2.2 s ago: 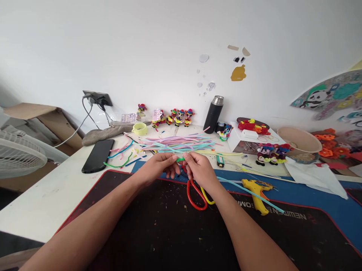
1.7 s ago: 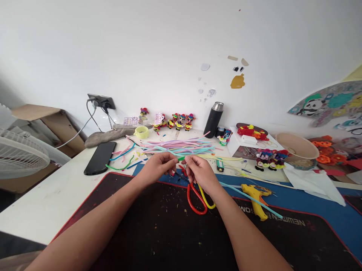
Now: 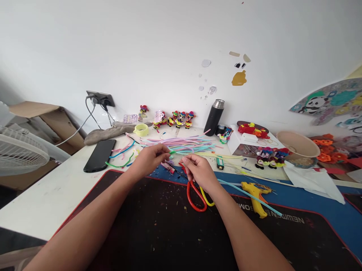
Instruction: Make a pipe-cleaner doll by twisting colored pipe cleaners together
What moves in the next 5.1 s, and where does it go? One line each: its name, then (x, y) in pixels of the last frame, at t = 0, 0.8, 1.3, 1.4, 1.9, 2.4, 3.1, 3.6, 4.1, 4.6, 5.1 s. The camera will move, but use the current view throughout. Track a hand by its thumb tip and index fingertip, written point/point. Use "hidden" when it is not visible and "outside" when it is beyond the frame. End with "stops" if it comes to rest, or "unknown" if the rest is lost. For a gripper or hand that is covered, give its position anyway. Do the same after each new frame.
short folded green pipe cleaner: (171, 152) (171, 154) (171, 152) (172, 149) (181, 156) (183, 158) (182, 156) (180, 157) (180, 156) (173, 155) (175, 161)
left hand: (171, 156)/(169, 157) (166, 155)/(167, 156) (169, 155)/(166, 156) (172, 152)/(168, 156) (184, 159)/(177, 163) (184, 158)/(179, 164) (185, 161)/(179, 164) (187, 163)/(179, 164) (185, 165)/(179, 161) (172, 157)/(171, 156) (172, 161)/(174, 161)
right hand: (182, 157)/(181, 164) (181, 160)/(180, 166) (181, 160)/(180, 165) (181, 160)/(180, 165) (184, 156)/(183, 156) (184, 155)/(186, 159) (183, 155)/(185, 160) stops

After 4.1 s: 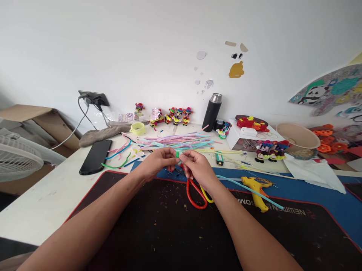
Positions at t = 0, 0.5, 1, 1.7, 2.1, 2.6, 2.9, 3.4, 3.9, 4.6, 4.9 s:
short folded green pipe cleaner: (177, 154) (171, 153) (174, 159) (174, 162) (175, 160) stops
long green pipe cleaner: (117, 167) (117, 167) (117, 167) (117, 167) (117, 167) (117, 167) (117, 167) (125, 160) (127, 153) (129, 155) (119, 136)
left hand: (183, 162)/(177, 159) (170, 155)/(169, 154) (171, 159)/(173, 159) (174, 158)/(175, 160) (173, 157)/(174, 157) (174, 156)/(176, 156) (162, 144)/(163, 144) (124, 163)/(121, 163) (124, 157)/(124, 159) (122, 153)/(123, 156) (115, 138)/(114, 141)
right hand: (179, 154)/(181, 158) (181, 153)/(181, 158) (181, 153)/(180, 159) (179, 159)/(178, 162) (181, 159)/(179, 163) (180, 158)/(179, 163) (180, 158)/(179, 163) (179, 160)/(178, 166) (177, 164)/(176, 168) (174, 168)/(174, 172) (174, 168)/(174, 173)

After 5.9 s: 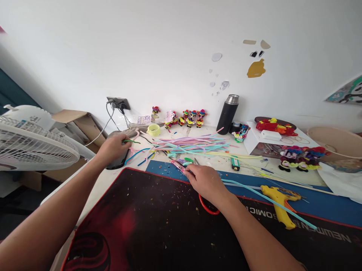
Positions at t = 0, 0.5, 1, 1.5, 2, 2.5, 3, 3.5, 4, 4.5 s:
long green pipe cleaner: (132, 141) (137, 152) (146, 139) (191, 149) (186, 151) (183, 153) (189, 152) (194, 150) (187, 156) (184, 160)
bright blue pipe cleaner: (137, 152) (144, 150) (157, 135) (199, 153) (190, 165) (186, 168) (185, 171) (188, 165) (182, 174) (180, 175)
left hand: (131, 142)/(130, 142) (137, 152)/(136, 151) (144, 141)/(142, 147) (197, 156)/(194, 165) (196, 156)/(198, 174) (192, 161)/(191, 183) (194, 161)/(194, 187) (193, 153)/(194, 152) (191, 153)/(192, 158) (191, 155)/(189, 160)
right hand: (186, 171)/(188, 175) (186, 172)/(187, 175) (185, 172)/(184, 175) (199, 149)/(197, 157) (193, 155)/(194, 162) (190, 157)/(189, 166) (190, 159)/(194, 167) (193, 155)/(194, 161) (187, 161)/(188, 166) (185, 161)/(186, 168)

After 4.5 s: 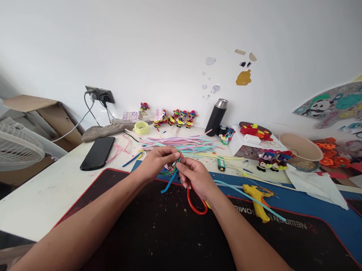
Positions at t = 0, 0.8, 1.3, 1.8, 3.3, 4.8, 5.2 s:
long green pipe cleaner: (177, 162) (188, 160) (182, 161) (181, 159) (180, 154) (180, 161) (181, 159)
bright blue pipe cleaner: (172, 178) (183, 165) (181, 164) (178, 164) (182, 157) (179, 164) (180, 161)
left hand: (182, 157)/(179, 161) (187, 159)/(184, 173) (178, 150)/(179, 149) (177, 148)/(177, 153) (185, 158)/(179, 168) (182, 153)/(180, 157) (181, 153)/(177, 157)
right hand: (176, 162)/(175, 169) (190, 151)/(186, 159) (191, 150)/(184, 155) (186, 153)/(179, 161) (179, 160)/(178, 172) (185, 154)/(181, 159) (186, 154)/(184, 159)

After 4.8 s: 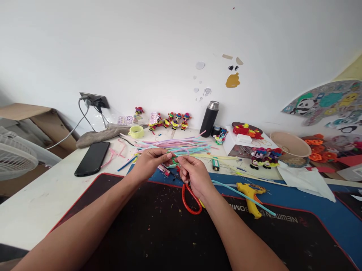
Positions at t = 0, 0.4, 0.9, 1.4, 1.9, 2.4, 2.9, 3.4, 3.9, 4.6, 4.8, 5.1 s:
long green pipe cleaner: (174, 163) (174, 160) (176, 159) (177, 161) (177, 160) (174, 160) (174, 161) (173, 160) (175, 162) (167, 155) stops
bright blue pipe cleaner: (172, 166) (173, 162) (175, 162) (174, 164) (174, 165) (172, 165) (172, 165) (172, 164) (173, 163) (169, 155) stops
left hand: (174, 155)/(174, 158) (173, 154)/(171, 159) (174, 154)/(172, 160) (176, 156)/(174, 159) (175, 156)/(174, 158) (174, 155)/(173, 157) (173, 154)/(172, 156) (172, 153)/(171, 157) (173, 155)/(173, 158) (174, 160)/(175, 163) (175, 160)/(171, 166) (173, 156)/(167, 163)
right hand: (178, 156)/(175, 161) (178, 155)/(177, 160) (183, 152)/(181, 156) (180, 152)/(179, 165) (179, 153)/(180, 166) (177, 155)/(178, 168) (176, 156)/(177, 168) (177, 156)/(178, 170) (171, 164)/(173, 169) (171, 161)/(174, 176) (171, 162)/(171, 176) (169, 165)/(172, 177)

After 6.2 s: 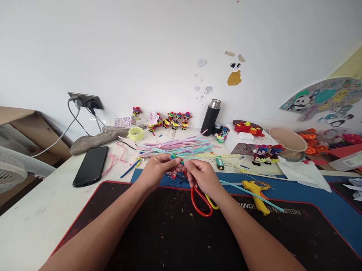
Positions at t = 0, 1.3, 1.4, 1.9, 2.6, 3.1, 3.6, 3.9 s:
bright blue pipe cleaner: (179, 161) (171, 154) (173, 155) (175, 157) (175, 159) (179, 165) (183, 170) (181, 170)
left hand: (182, 160)/(180, 164) (171, 149)/(169, 153) (172, 150)/(170, 153) (173, 149)/(171, 156) (176, 152)/(172, 158) (181, 157)/(177, 161) stops
right hand: (185, 161)/(183, 173) (186, 163)/(187, 172) (186, 164)/(184, 168) (179, 168)/(177, 166) (179, 167)/(179, 167) (182, 162)/(184, 164) (182, 163)/(183, 168) (182, 162)/(181, 168)

